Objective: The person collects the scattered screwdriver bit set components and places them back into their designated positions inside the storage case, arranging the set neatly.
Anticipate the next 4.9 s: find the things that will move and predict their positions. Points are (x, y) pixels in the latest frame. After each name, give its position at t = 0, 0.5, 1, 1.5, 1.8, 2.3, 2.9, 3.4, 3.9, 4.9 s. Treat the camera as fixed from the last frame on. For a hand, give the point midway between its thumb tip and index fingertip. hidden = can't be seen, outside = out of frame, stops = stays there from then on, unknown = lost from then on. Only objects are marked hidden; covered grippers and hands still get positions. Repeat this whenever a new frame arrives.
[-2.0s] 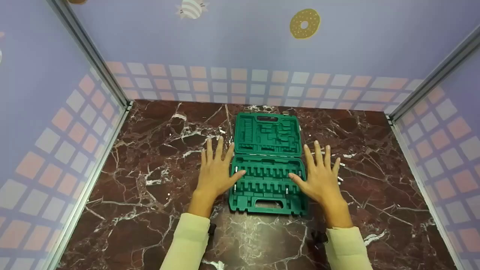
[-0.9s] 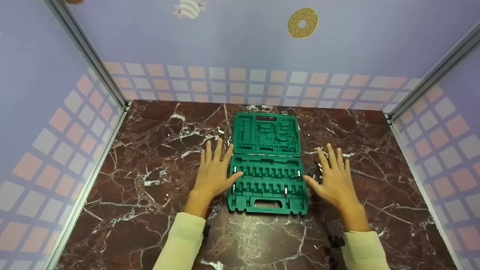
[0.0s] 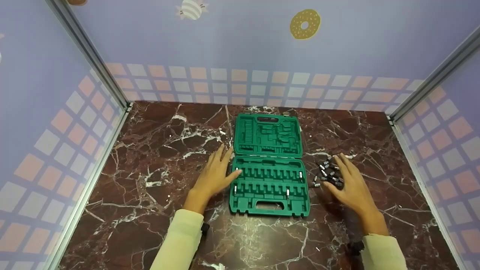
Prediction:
silver bit socket: (339, 179) (339, 179) (339, 179) (339, 179) (339, 179) (339, 179) (341, 179) (342, 180) (343, 179) (322, 172)
right hand: (326, 166) (333, 169) (338, 172) (339, 172) (338, 173) (337, 174) (337, 175) (338, 175) (339, 175) (317, 169)

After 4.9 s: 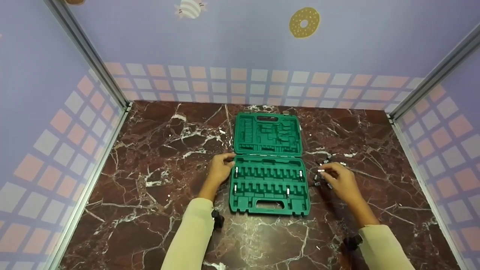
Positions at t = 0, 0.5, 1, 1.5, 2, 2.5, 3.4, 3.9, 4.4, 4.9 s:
silver bit socket: (322, 170) (308, 171) (294, 170) (275, 168) (262, 168) (250, 169) (243, 170) stops
right hand: (317, 167) (304, 167) (289, 167) (271, 165) (258, 164) (246, 164) (240, 165) stops

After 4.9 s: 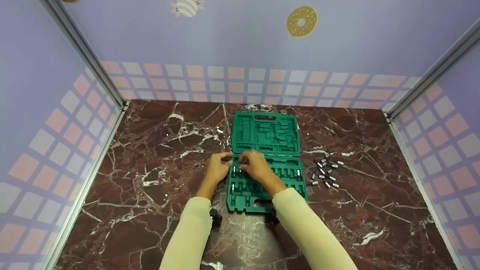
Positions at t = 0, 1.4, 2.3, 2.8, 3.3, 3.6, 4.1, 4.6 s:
right hand: (236, 161) (250, 160) (289, 162) (309, 166) (325, 170) (332, 172) (333, 179) (332, 182)

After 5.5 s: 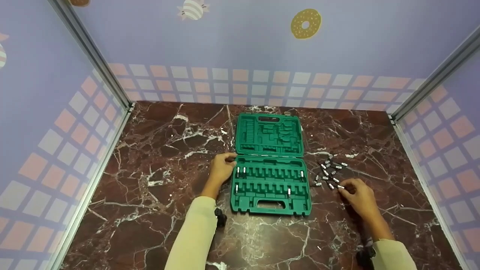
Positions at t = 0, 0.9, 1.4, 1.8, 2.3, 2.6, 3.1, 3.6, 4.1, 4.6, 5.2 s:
silver bit socket: (341, 187) (337, 182) (326, 179) (314, 177) (301, 177) (294, 175) (277, 173) (265, 169) (254, 168) (251, 169) (250, 170)
right hand: (336, 185) (333, 179) (322, 176) (309, 175) (297, 174) (289, 172) (273, 170) (260, 166) (249, 165) stops

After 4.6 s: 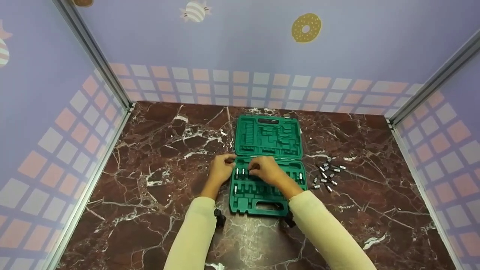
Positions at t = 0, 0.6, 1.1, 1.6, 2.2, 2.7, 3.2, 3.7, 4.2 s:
right hand: (246, 168) (245, 166) (245, 166) (245, 165) (247, 165) (255, 163) (265, 165) (285, 167) (312, 170)

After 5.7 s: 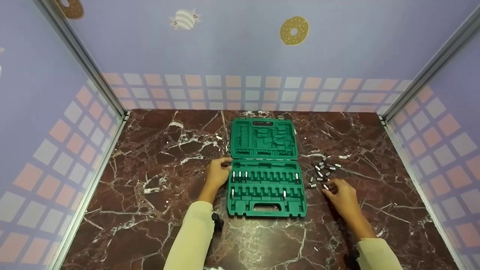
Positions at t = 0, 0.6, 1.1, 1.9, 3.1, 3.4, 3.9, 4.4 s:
silver bit socket: (325, 187) (326, 188) (320, 184) (299, 177) (268, 171) (261, 172) (256, 173) (253, 174)
right hand: (321, 184) (323, 184) (317, 181) (295, 174) (263, 169) (257, 170) (252, 170) (249, 171)

